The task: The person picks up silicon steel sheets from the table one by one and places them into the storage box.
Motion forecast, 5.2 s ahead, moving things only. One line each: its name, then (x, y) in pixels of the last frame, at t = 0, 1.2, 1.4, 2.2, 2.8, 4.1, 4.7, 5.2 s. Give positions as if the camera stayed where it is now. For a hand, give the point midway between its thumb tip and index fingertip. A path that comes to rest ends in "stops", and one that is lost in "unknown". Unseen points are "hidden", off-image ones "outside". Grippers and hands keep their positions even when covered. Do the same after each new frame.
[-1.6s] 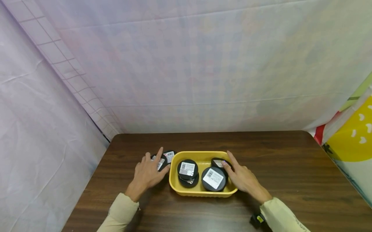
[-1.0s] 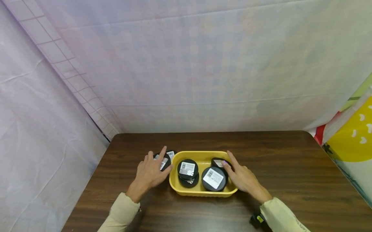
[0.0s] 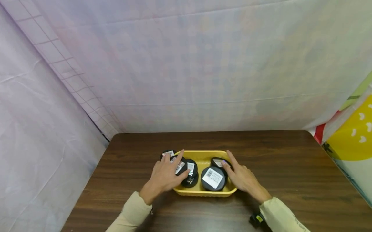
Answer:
black round disc with barcode label: (178, 166) (184, 171) (184, 171) (184, 174) (185, 177) (185, 179) stops
left hand: (192, 158) (199, 164) (199, 164) (200, 167) (200, 170) (199, 168) (195, 163) (190, 160)

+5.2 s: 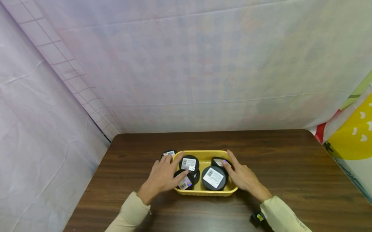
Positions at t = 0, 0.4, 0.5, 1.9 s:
left hand: (191, 160) (187, 158) (187, 158) (175, 153)

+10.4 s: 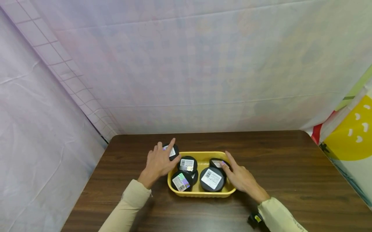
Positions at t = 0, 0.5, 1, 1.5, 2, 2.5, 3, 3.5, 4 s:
black round disc with barcode label: (170, 153) (176, 153) (184, 154) (189, 156) (191, 158) (192, 160) (191, 161) (192, 161) hidden
left hand: (184, 146) (191, 146) (198, 148) (203, 151) (206, 153) (206, 155) stops

